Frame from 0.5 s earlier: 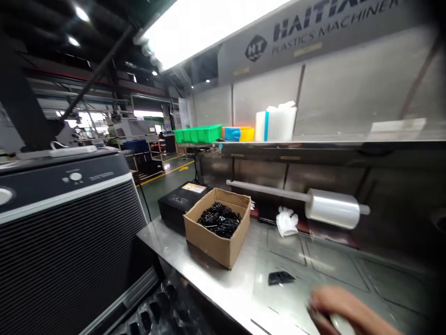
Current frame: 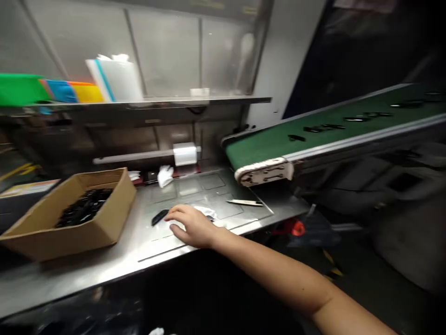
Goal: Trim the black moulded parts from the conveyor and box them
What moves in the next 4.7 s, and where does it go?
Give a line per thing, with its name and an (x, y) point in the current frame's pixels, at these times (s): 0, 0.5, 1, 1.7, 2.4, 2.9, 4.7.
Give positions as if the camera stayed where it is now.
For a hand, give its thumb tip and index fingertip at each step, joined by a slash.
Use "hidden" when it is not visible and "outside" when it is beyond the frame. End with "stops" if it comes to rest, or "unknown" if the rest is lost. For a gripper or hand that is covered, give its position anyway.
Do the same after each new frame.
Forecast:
black moulded plastic part: hidden hidden (236, 278) (232, 277) (233, 276) (237, 285) (221, 272)
beige trimming knife: (244, 202) (246, 212) (240, 288) (233, 293) (242, 260) (240, 277) (241, 280)
right hand: (174, 222)/(168, 215) (251, 214)/(245, 213) (252, 278)/(240, 277) (244, 281)/(241, 289) (250, 256)/(236, 249) (248, 267)/(237, 265) (250, 272)/(246, 276)

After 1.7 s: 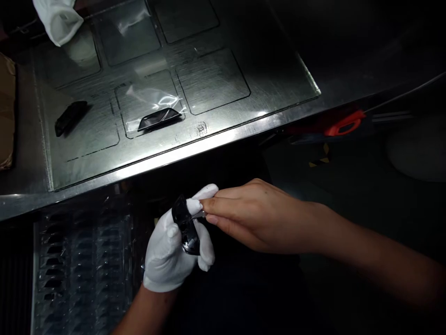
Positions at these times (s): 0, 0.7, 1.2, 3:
black moulded plastic part: (185, 225) (189, 219) (199, 225) (169, 213)
beige trimming knife: (201, 215) (220, 181) (213, 200) (214, 204)
left hand: (175, 223)/(198, 203) (178, 215)/(200, 197) (195, 222)/(216, 208) (160, 213)/(169, 198)
right hand: (212, 221)/(208, 222) (231, 189)/(203, 174) (223, 201)/(206, 194) (225, 209)/(220, 207)

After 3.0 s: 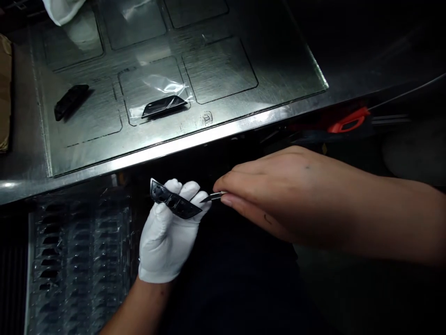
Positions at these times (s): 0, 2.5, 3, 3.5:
beige trimming knife: (217, 195) (279, 55) stops
red air blow gun: (348, 120) hidden (308, 212) (396, 115)

